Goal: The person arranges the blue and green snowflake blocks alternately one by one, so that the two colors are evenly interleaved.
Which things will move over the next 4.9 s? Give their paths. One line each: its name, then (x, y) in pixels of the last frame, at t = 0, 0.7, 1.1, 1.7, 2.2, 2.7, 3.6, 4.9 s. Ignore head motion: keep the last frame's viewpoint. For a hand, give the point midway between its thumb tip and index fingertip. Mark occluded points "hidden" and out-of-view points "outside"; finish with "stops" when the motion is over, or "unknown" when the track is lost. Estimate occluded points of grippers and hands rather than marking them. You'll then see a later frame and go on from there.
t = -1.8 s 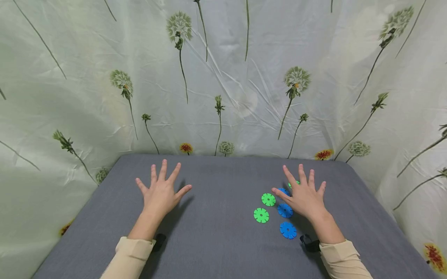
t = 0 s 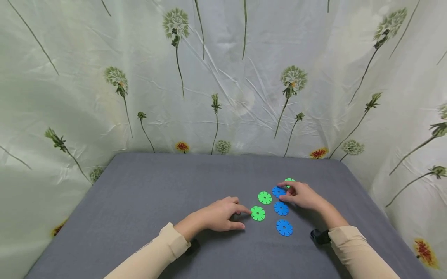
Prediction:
green snowflake block: (258, 213) (258, 213) (258, 213) (255, 218) (255, 218) (255, 219) (255, 219) (218, 184)
left hand: (247, 223) (248, 228) (249, 225) (248, 224) (255, 221) (256, 223) (256, 224) (220, 189)

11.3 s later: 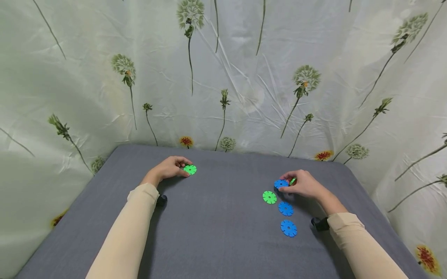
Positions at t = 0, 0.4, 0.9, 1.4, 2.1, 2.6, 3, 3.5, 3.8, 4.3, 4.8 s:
blue snowflake block: (281, 184) (271, 175) (251, 167) (228, 168) (210, 170) (206, 171) stops
right hand: (279, 187) (268, 177) (248, 170) (225, 170) (206, 171) (202, 172) (201, 172) (201, 172) (201, 172) (201, 172) (217, 174)

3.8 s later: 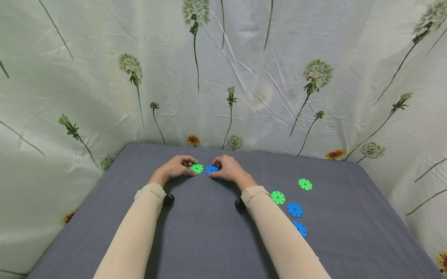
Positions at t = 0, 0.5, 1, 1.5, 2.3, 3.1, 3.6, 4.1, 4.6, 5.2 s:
left hand: (195, 169) (195, 169) (196, 170) (202, 169) (212, 171) stops
right hand: (207, 171) (208, 171) (223, 174) (246, 180) (271, 194) (276, 198) stops

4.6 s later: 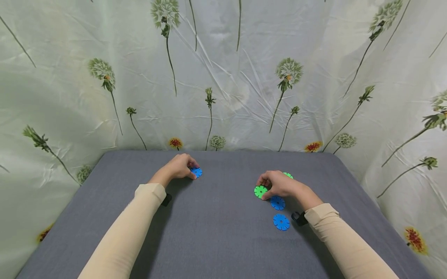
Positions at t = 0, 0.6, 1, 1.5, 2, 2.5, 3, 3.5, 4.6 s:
green snowflake block: (261, 191) (261, 191) (261, 191) (260, 189) (261, 189) (258, 187) (244, 177) (226, 172) (212, 173)
right hand: (258, 195) (258, 194) (258, 194) (257, 192) (257, 193) (254, 190) (240, 180) (223, 175) (208, 175)

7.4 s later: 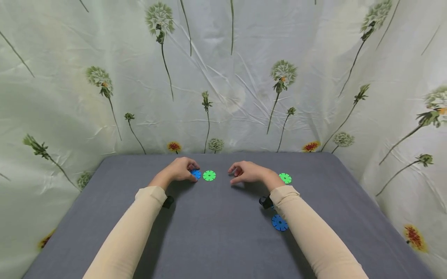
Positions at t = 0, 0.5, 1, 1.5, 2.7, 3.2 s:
left hand: (197, 176) (205, 175) (209, 176) stops
right hand: (227, 179) (250, 188) (269, 203) (276, 207) stops

